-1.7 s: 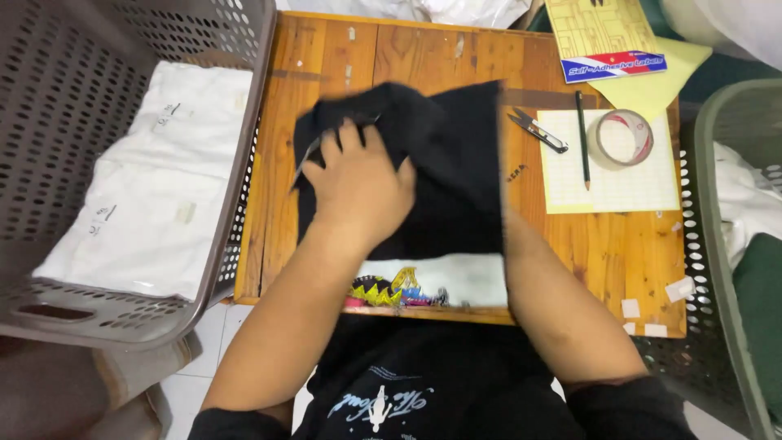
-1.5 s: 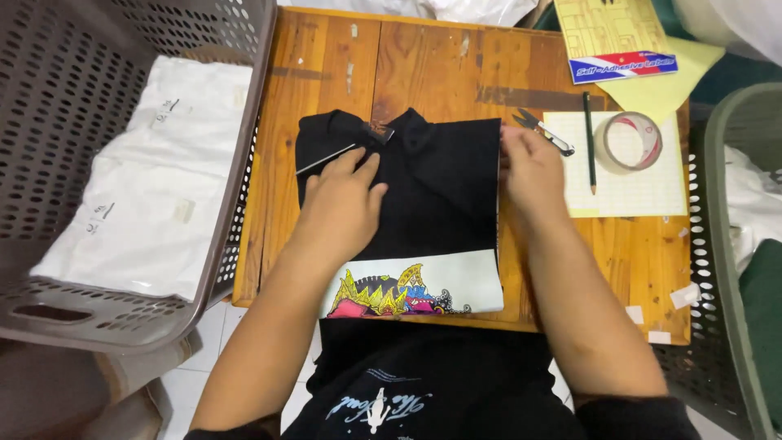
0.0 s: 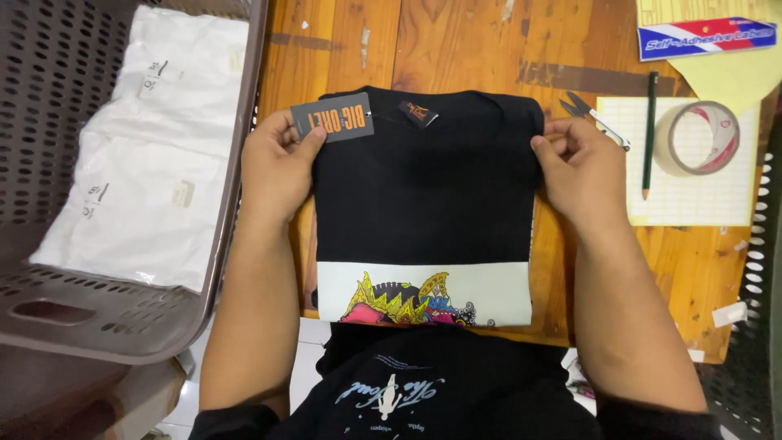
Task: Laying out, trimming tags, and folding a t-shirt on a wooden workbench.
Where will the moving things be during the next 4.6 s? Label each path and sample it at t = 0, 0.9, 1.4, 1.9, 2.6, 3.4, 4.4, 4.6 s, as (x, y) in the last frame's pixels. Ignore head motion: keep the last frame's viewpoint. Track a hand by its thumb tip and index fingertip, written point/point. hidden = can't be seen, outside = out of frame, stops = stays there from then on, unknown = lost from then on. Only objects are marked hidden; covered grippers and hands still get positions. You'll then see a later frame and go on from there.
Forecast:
black printed t-shirt: (425, 208) (425, 201) (425, 201) (425, 201) (425, 201) (432, 205) (428, 227) (430, 226)
gray hang tag: (334, 119) (406, 198) (397, 205) (405, 211) (433, 214) stops
left hand: (318, 128)/(315, 121) (404, 232)/(382, 185) (384, 220)/(371, 187) (394, 239)/(387, 197) (318, 223)/(311, 200) (333, 300)/(331, 269) (335, 159)/(306, 125) (352, 131)/(340, 95)
right hand: (539, 141)/(542, 133) (458, 188)/(453, 170) (471, 179)/(462, 161) (463, 183)/(453, 172) (504, 159)/(509, 144) (521, 276)/(537, 253) (524, 162)/(549, 126) (506, 139)/(516, 93)

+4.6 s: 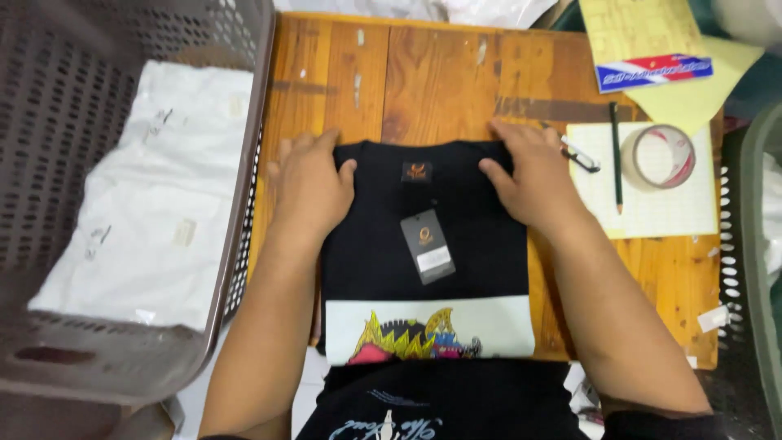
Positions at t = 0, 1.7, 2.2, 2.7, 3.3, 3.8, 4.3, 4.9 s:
black printed t-shirt: (425, 251) (434, 218) (434, 225) (431, 223) (433, 223) (434, 222) (430, 222) (430, 210)
left hand: (349, 166)/(336, 134) (419, 168)/(425, 142) (392, 151)/(375, 114) (385, 197)/(378, 201) (373, 151)/(371, 141) (361, 139)/(365, 127) (348, 138)/(355, 129) (372, 169)/(351, 185)

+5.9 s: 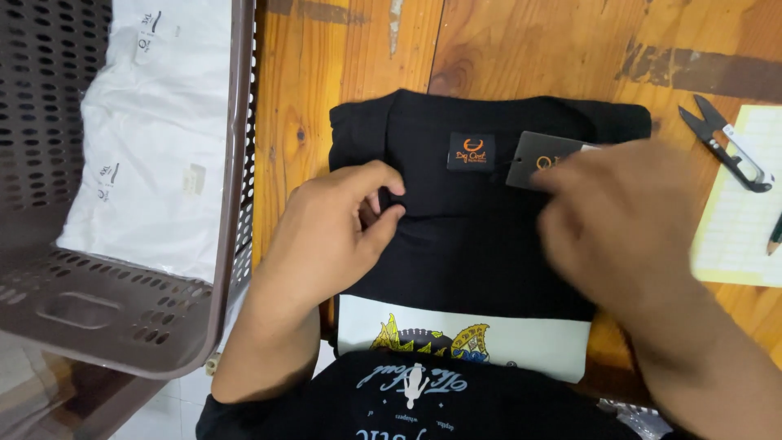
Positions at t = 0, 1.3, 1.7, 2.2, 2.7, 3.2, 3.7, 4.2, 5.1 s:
black printed t-shirt: (474, 232) (469, 230) (473, 231) (468, 240) (469, 242) (467, 244) (468, 247) (463, 258) (466, 270)
gray hang tag: (550, 163) (551, 179) stops
left hand: (398, 211)/(398, 202) (397, 254)/(406, 234) (385, 210)/(372, 222) (348, 179)/(344, 151) (338, 168)/(351, 167) (346, 162)/(345, 156) (354, 134)/(359, 99) (339, 134)/(353, 124) (456, 200)/(449, 197)
right hand: (570, 186)/(540, 171) (442, 294)/(444, 263) (443, 300)/(441, 264) (447, 298)/(444, 263) (445, 298)/(443, 262) (442, 297)/(442, 262) (445, 296)/(446, 266) (446, 296)/(444, 267) (539, 247)/(582, 183)

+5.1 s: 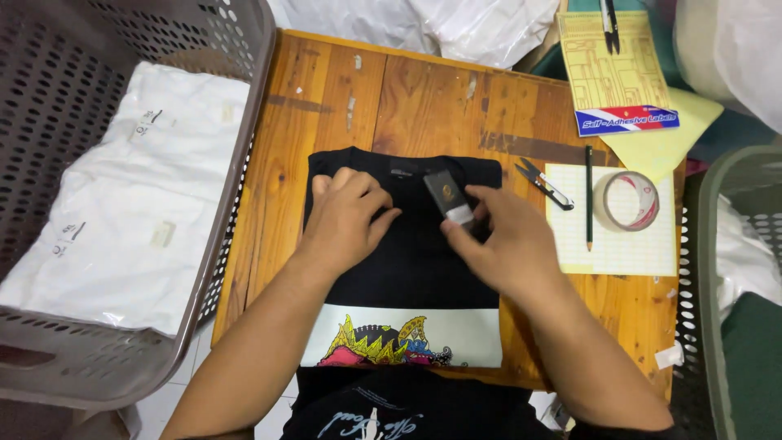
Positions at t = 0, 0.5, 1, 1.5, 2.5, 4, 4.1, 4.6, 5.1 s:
black printed t-shirt: (403, 259) (397, 261) (397, 256) (399, 251) (401, 240) (396, 241) (398, 238) stops
gray hang tag: (451, 200) (396, 257) stops
left hand: (392, 209)/(387, 207) (400, 220)/(403, 212) (447, 177)/(451, 187) (470, 153)/(456, 169) (469, 158)/(487, 145) (465, 178)/(477, 166) (466, 181)/(478, 173) (474, 189)/(481, 180) (478, 183)/(488, 175)
right hand: (446, 229)/(465, 194) (461, 188)/(486, 179) (491, 167)/(486, 169) (484, 186)/(488, 175) (494, 176)/(487, 181) (491, 174)/(490, 172) (494, 170)/(495, 171) (515, 165)/(516, 166) (529, 189)/(548, 165)

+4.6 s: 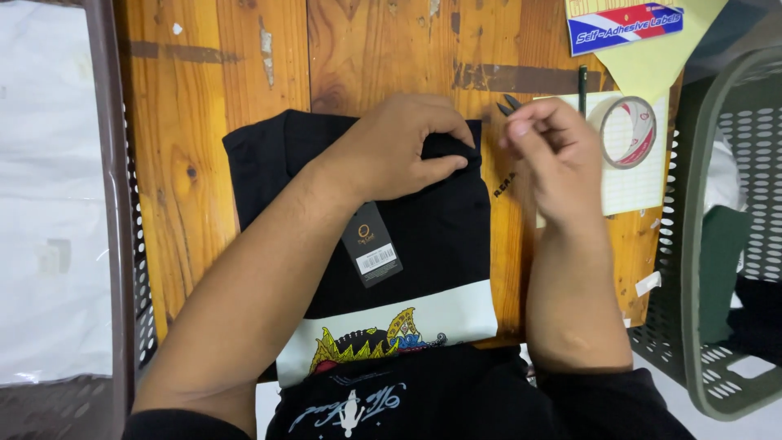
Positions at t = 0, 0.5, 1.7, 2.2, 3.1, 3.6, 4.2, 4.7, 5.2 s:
black thread snips: (512, 109) (539, 124) (507, 141) (503, 150) (530, 139) (522, 151) (522, 143) (531, 131) (517, 155)
left hand: (464, 163)/(471, 150) (470, 158)/(481, 145) (466, 121)/(463, 128) (473, 136)/(470, 131) (455, 149)/(486, 126) (470, 158)/(482, 141) (477, 170)/(488, 153) (468, 156)/(493, 140) (465, 155)/(497, 136)
right hand: (514, 123)/(514, 123) (523, 142)/(545, 109) (478, 150)/(478, 146) (473, 144)/(475, 145) (503, 140)/(495, 121) (475, 155)/(487, 145) (491, 144)/(497, 144) (523, 141)/(524, 120) (509, 159)/(504, 143)

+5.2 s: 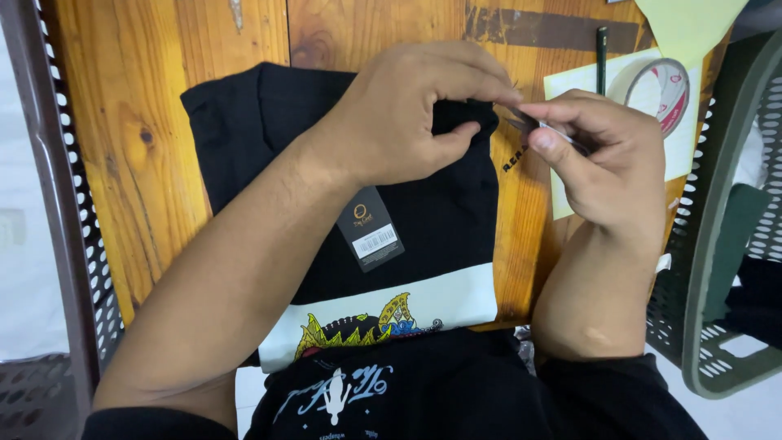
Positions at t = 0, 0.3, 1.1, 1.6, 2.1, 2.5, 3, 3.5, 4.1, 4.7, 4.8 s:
black thread snips: (550, 131) (539, 126) (533, 128) (534, 128) (527, 118) (543, 112) (545, 107) (540, 96) (533, 131) stops
left hand: (479, 126)/(522, 103) (480, 124)/(521, 105) (476, 129)/(521, 109) (475, 127)/(522, 113) (475, 121)/(518, 97) (475, 119)/(504, 83) (484, 99)/(479, 109) (482, 85)/(480, 96) (483, 90)/(481, 101) stops
right hand: (530, 132)/(524, 111) (524, 123)/(521, 111) (512, 123)/(511, 111) (510, 124)/(511, 112) (521, 117)/(519, 105) (489, 129)/(502, 113) (489, 120)/(496, 118) (534, 109)/(534, 85) (505, 125)/(516, 118) stops

